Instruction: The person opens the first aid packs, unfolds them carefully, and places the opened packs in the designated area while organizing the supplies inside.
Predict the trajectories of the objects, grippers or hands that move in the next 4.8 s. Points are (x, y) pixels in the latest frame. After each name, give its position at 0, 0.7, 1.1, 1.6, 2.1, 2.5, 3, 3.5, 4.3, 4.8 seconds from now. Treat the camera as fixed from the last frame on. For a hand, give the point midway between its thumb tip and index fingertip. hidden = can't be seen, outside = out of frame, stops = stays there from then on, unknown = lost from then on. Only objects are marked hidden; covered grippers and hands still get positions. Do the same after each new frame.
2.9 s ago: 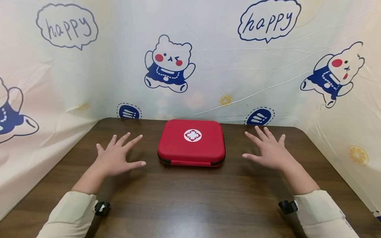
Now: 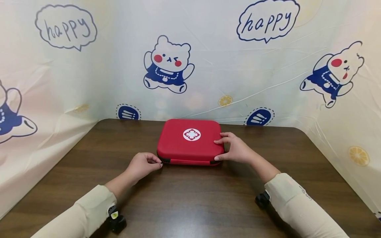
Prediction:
left hand: (156, 166) (152, 163) (148, 159) (146, 152) (148, 147) (147, 148) (150, 154) (150, 155) (149, 138) (150, 140)
right hand: (209, 150) (209, 150) (209, 149) (208, 150) (208, 150) (209, 150) (213, 143) (214, 140) stops

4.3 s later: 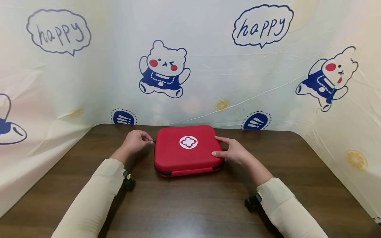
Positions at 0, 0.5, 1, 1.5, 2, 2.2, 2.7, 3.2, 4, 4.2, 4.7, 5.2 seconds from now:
red first aid case: (189, 150) (190, 150) (193, 149) (195, 151) (196, 153) (196, 153) (197, 153) (195, 154) stops
left hand: (145, 143) (146, 145) (148, 152) (153, 163) (153, 168) (154, 169) (160, 173) (156, 174) (152, 167) (152, 163) (155, 153) (156, 152)
right hand: (209, 145) (210, 143) (216, 140) (219, 135) (222, 142) (221, 145) (216, 143) stops

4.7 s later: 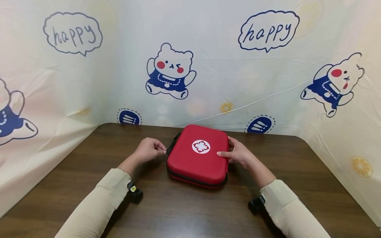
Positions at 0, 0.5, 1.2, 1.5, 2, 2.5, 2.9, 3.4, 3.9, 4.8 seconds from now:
red first aid case: (198, 156) (198, 157) (198, 157) (197, 158) (196, 162) (196, 162) (193, 162) (192, 162) (192, 157) (195, 154)
left hand: (160, 153) (161, 151) (163, 149) (162, 146) (158, 144) (157, 146) (154, 145) (150, 147) (149, 152) (152, 161)
right hand: (217, 145) (217, 145) (217, 145) (215, 145) (211, 146) (213, 151) (215, 164) (214, 164) (219, 154) (222, 142)

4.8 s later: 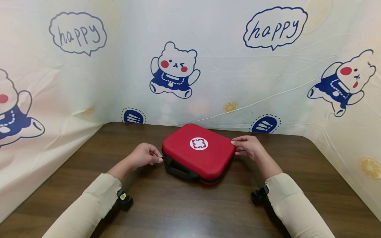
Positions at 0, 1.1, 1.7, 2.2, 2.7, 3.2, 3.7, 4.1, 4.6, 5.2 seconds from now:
red first aid case: (198, 153) (203, 157) (202, 158) (202, 160) (203, 161) (202, 162) (202, 159) (200, 158) (197, 160) (202, 159)
left hand: (155, 160) (162, 173) (154, 164) (157, 156) (160, 149) (161, 144) (158, 144) (153, 151) (148, 158) (154, 167)
right hand: (226, 142) (227, 151) (227, 151) (225, 150) (224, 151) (222, 149) (222, 145) (222, 143) (226, 152) (229, 147)

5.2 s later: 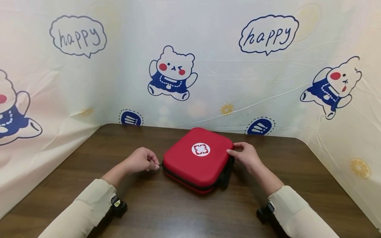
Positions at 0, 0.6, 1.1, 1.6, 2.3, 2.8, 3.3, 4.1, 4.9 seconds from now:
red first aid case: (199, 159) (205, 158) stops
left hand: (152, 167) (166, 179) (163, 172) (164, 167) (185, 166) (195, 171) (198, 171) (199, 173) (202, 172)
right hand: (225, 148) (221, 144) (220, 145) (221, 145) (227, 153) (226, 156) (229, 154) (231, 159) (229, 155)

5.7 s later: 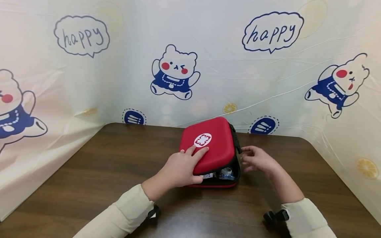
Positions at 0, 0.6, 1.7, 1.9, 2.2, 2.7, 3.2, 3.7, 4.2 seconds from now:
red first aid case: (209, 153) (209, 150) (194, 157) (194, 158) (199, 159) stops
left hand: (199, 164) (192, 155) (146, 137) (140, 139) (140, 148) (137, 160) (135, 159) (139, 151) (164, 153)
right hand: (236, 154) (230, 162) (236, 163) (241, 163) (248, 162) stops

